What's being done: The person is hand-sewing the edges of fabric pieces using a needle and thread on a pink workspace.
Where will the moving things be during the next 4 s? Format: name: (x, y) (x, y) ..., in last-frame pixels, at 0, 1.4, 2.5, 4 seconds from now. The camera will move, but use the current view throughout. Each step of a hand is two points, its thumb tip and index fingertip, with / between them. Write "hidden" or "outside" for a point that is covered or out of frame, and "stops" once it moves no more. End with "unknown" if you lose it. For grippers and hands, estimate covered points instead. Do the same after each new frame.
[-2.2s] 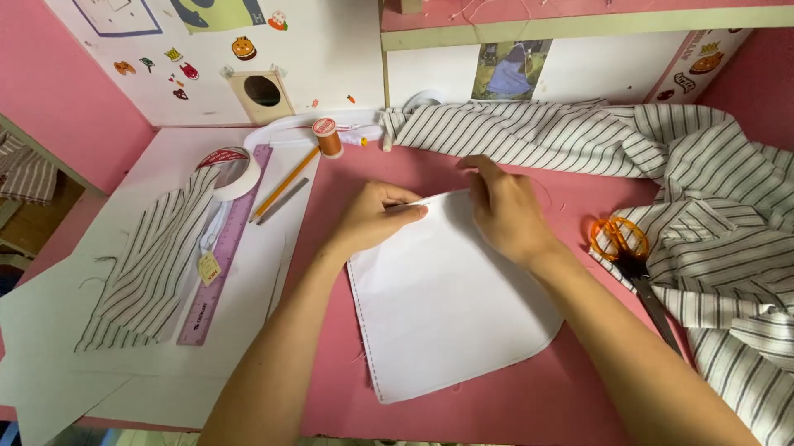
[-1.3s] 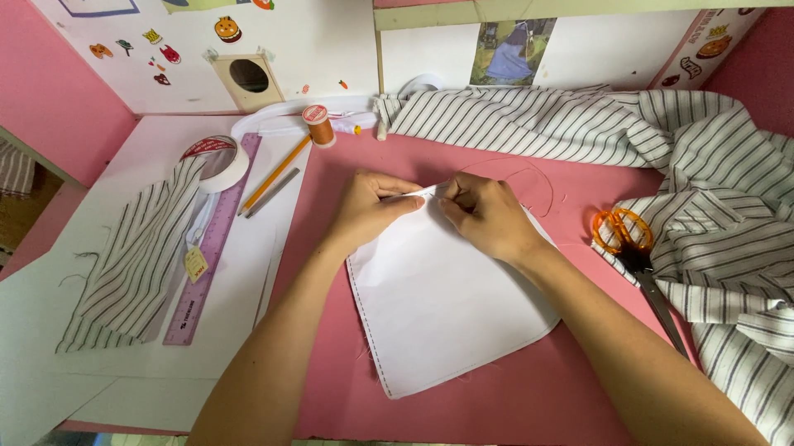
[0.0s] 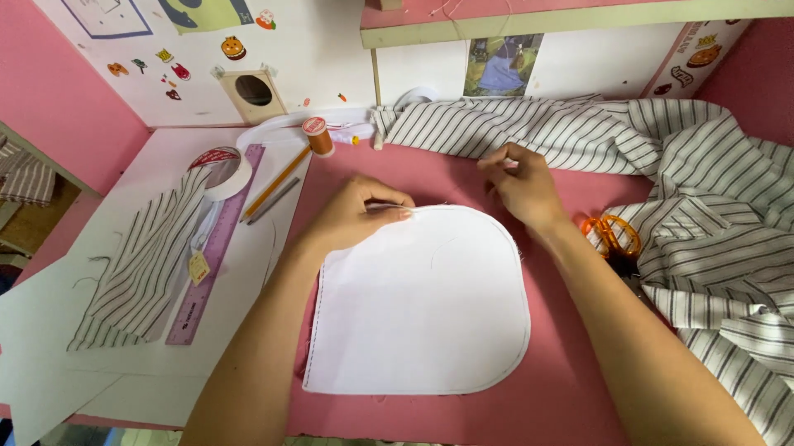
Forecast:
white fabric panel with striped reverse: (419, 301) (377, 260) (402, 213) (393, 220)
sewing needle with orange thread: (481, 162) (457, 175) (451, 160) (429, 201)
left hand: (409, 218)/(418, 206) (455, 391)/(476, 320) (433, 208)/(441, 183) (412, 209)/(414, 189)
right hand: (488, 170)/(479, 165) (463, 192)/(457, 194) (451, 171)/(449, 179) (430, 201)/(437, 209)

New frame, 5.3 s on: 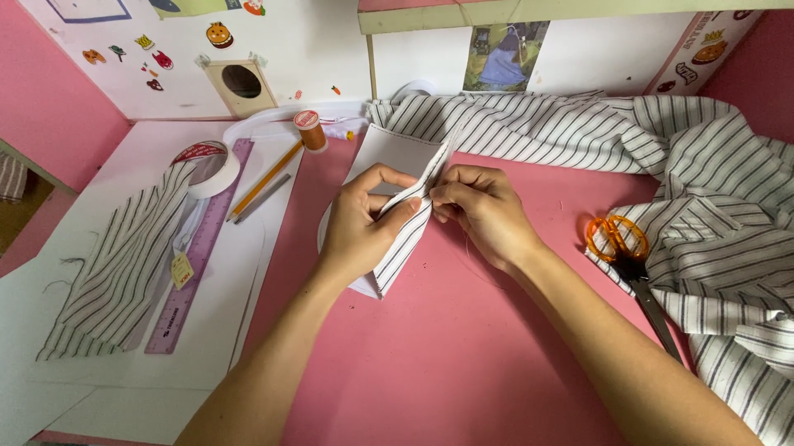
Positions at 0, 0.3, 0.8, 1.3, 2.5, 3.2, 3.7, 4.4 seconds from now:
white fabric panel with striped reverse: (391, 217) (378, 182) (397, 216) (393, 205) (431, 321) (434, 294) (399, 222) (429, 244)
sewing needle with orange thread: (429, 196) (427, 195) (433, 173) (432, 181) (425, 211) (492, 126) (652, 125) (417, 173)
left hand: (409, 205)/(413, 191) (408, 204)/(422, 199) (406, 192)/(414, 175) (381, 184)/(391, 184) (418, 240)/(408, 236) (397, 224)/(393, 219) (340, 172)/(342, 164) (388, 174)/(397, 173)
right hand: (433, 193)/(438, 203) (430, 191)/(432, 202) (435, 171)/(429, 194) (447, 157)/(434, 186) (439, 214)/(431, 213) (521, 115)/(517, 124) (658, 120)/(655, 114) (432, 176)/(428, 184)

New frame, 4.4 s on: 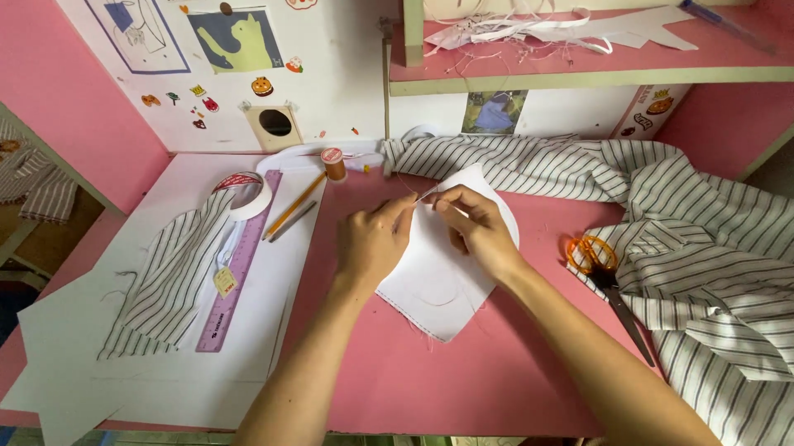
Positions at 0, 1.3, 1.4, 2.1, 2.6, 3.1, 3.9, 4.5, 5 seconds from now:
white fabric panel with striped reverse: (440, 258) (454, 260) (458, 267) (433, 289) (438, 292) (445, 295) (452, 289) (451, 297) (454, 296)
sewing needle with orange thread: (431, 201) (370, 309) (368, 329) (416, 238) (437, 219) (428, 218) stops
left hand: (407, 202)/(415, 200) (420, 211)/(406, 232) (422, 213)/(414, 220) (402, 221)/(400, 209) (414, 224)/(414, 209) (419, 221)/(417, 204) (413, 222)/(423, 215) (413, 223)/(412, 210) (411, 223)/(422, 213)
right hand: (442, 204)/(439, 210) (386, 308)/(383, 308) (378, 327)/(380, 329) (421, 244)/(417, 243) (441, 216)/(439, 226) (437, 225)/(436, 235) (440, 227)/(435, 233) (432, 234)/(425, 235) (436, 229)/(428, 235)

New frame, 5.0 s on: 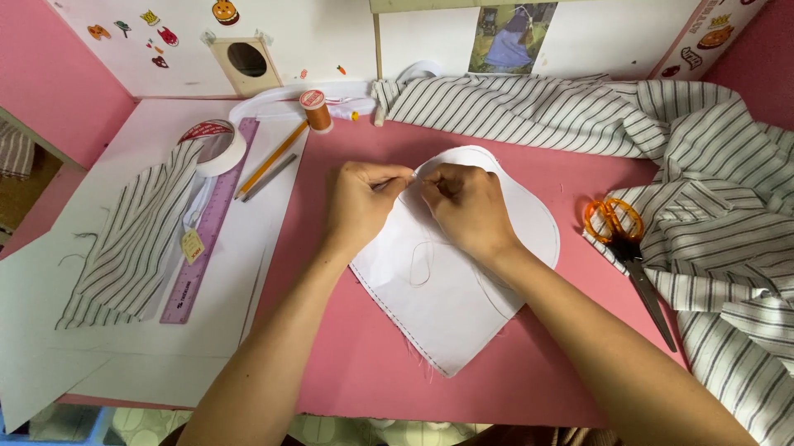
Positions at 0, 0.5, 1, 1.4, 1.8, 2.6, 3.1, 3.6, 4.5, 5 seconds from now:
white fabric panel with striped reverse: (449, 265) (454, 267) (456, 269) (456, 284) (444, 306) (417, 318) (423, 331) (420, 327) (413, 258) (395, 247)
sewing needle with orange thread: (418, 181) (417, 178) (421, 185) (434, 177) (513, 132) (430, 193) (448, 160) (631, 114) (454, 155) (475, 129)
left hand: (401, 180)/(414, 168) (409, 183)/(411, 166) (416, 190)/(423, 178) (426, 192)/(432, 190) (421, 218)/(419, 204) (422, 228)/(424, 208) (427, 239)/(425, 223) (415, 233)/(415, 218) (414, 160)/(411, 166) (402, 165)/(401, 161)
right hand: (431, 187)/(421, 194) (428, 184)/(416, 194) (424, 180)/(423, 193) (432, 172)/(439, 177) (573, 97)/(569, 99) (435, 185)/(434, 198) (454, 165)/(453, 172) (645, 109)/(642, 117) (457, 149)/(449, 165) (485, 134)/(469, 134)

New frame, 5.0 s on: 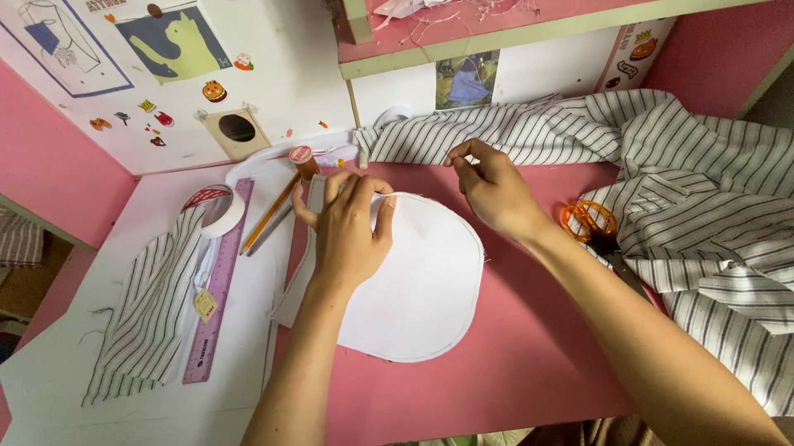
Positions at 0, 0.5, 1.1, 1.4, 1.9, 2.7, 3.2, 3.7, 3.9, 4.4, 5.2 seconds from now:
white fabric panel with striped reverse: (395, 278) (413, 289) (413, 287) (411, 285) (419, 290) (412, 290) (366, 213) (408, 204) (407, 214) (401, 214) (391, 211)
sewing needle with orange thread: (448, 161) (409, 199) (407, 200) (409, 200) (416, 203) (424, 204) (405, 208) (415, 205) (419, 189) (418, 190) (419, 182)
left hand: (389, 203)/(388, 199) (398, 203)/(395, 199) (391, 206)/(391, 196) (394, 204)/(394, 197) (406, 209)/(406, 209) (387, 211)/(384, 207) (390, 190)/(396, 171) (428, 218)/(431, 238) (404, 218)/(410, 233) (387, 202)/(376, 222) (412, 221)/(389, 222)
right hand: (458, 165)/(444, 166) (421, 209)/(425, 212) (420, 207)/(426, 213) (420, 206)/(424, 213) (427, 210)/(429, 208) (434, 212)/(435, 214) (412, 211)/(408, 217) (422, 205)/(415, 210) (421, 199)/(417, 207) (428, 200)/(423, 204) (428, 177)/(423, 178)

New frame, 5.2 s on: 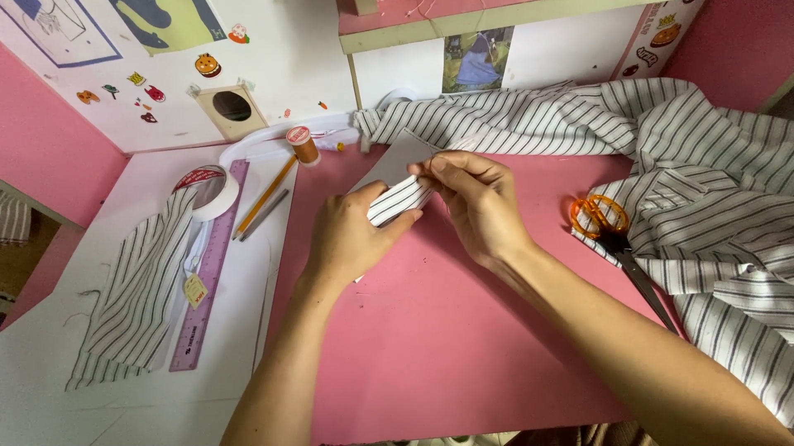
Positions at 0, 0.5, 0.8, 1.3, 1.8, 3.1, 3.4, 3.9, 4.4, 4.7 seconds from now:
white fabric panel with striped reverse: (391, 201) (401, 211) (398, 209) (402, 215) (401, 214) (405, 217) stops
sewing needle with orange thread: (422, 171) (414, 172) (420, 185) (415, 192) stops
left hand: (413, 213)/(389, 213) (402, 195)/(410, 213) (393, 194)/(400, 185) (398, 197)/(399, 181) (396, 196)/(396, 183) (398, 195)/(401, 182) (401, 194)/(403, 184) (401, 195)/(401, 185) (402, 194)/(402, 182) (402, 200)/(407, 184)
right hand: (432, 166)/(426, 167) (423, 179)/(421, 183) (421, 192)/(421, 194) (418, 194)/(422, 198) stops

